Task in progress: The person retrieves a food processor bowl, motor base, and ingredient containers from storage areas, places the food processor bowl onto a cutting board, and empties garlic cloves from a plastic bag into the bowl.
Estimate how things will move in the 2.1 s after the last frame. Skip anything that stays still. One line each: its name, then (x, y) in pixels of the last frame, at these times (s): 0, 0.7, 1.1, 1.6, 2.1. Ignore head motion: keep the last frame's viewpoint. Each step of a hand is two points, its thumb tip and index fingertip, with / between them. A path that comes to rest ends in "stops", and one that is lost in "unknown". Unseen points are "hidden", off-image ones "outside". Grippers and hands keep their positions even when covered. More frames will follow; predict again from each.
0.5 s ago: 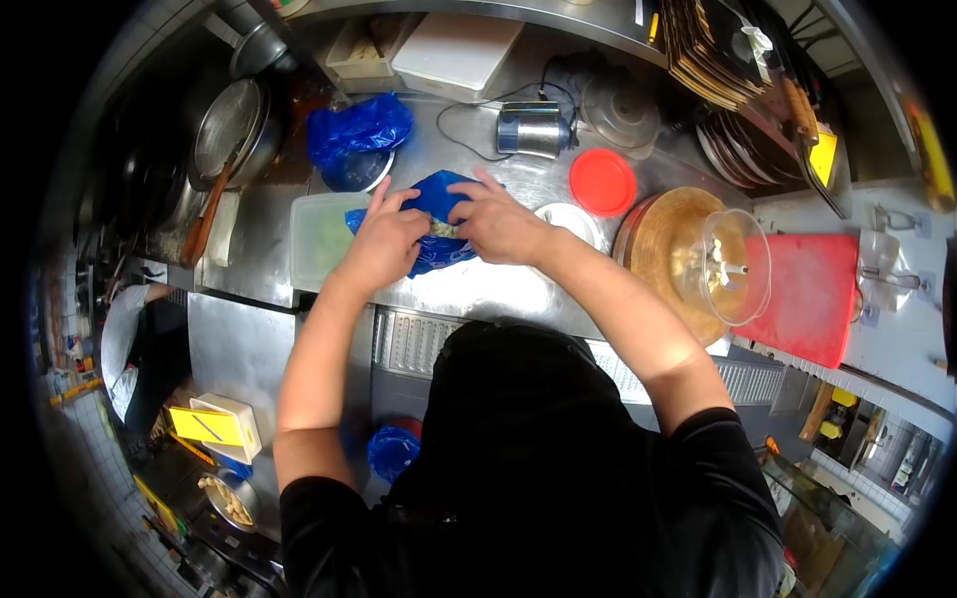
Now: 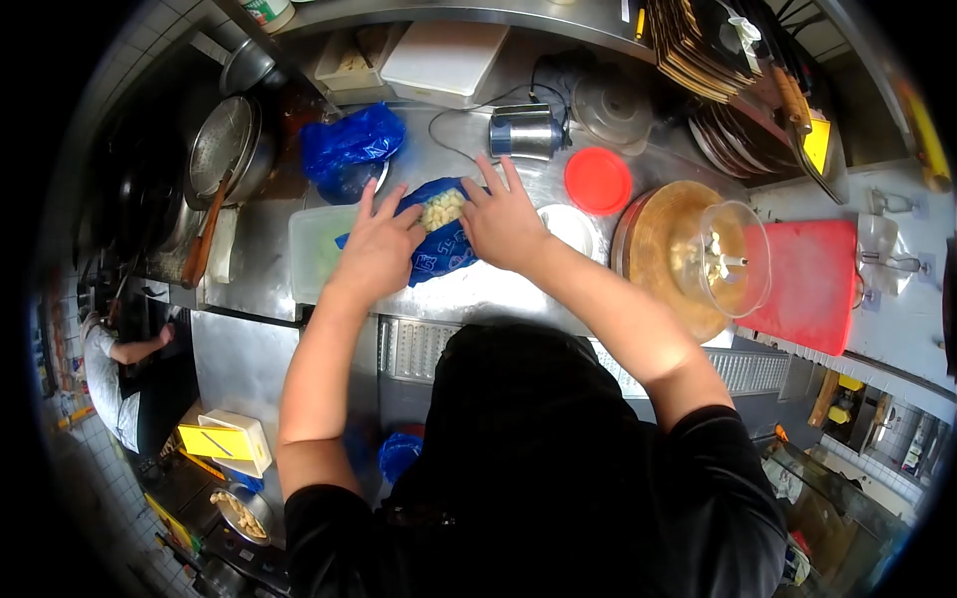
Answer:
blue plastic bag of garlic cloves: (437, 229) (443, 226) (443, 229) (432, 233) (479, 252)
white round container with a spoon: (570, 233) (559, 240) (561, 214) stops
left hand: (405, 254)/(415, 239) (399, 270)/(409, 243) (410, 271)/(418, 257) (390, 258)/(407, 238) (437, 263)/(445, 259)
right hand: (465, 221)/(473, 208) (554, 293)/(564, 269) (565, 254)/(573, 241) (439, 244)/(441, 229) (520, 247)/(509, 225)

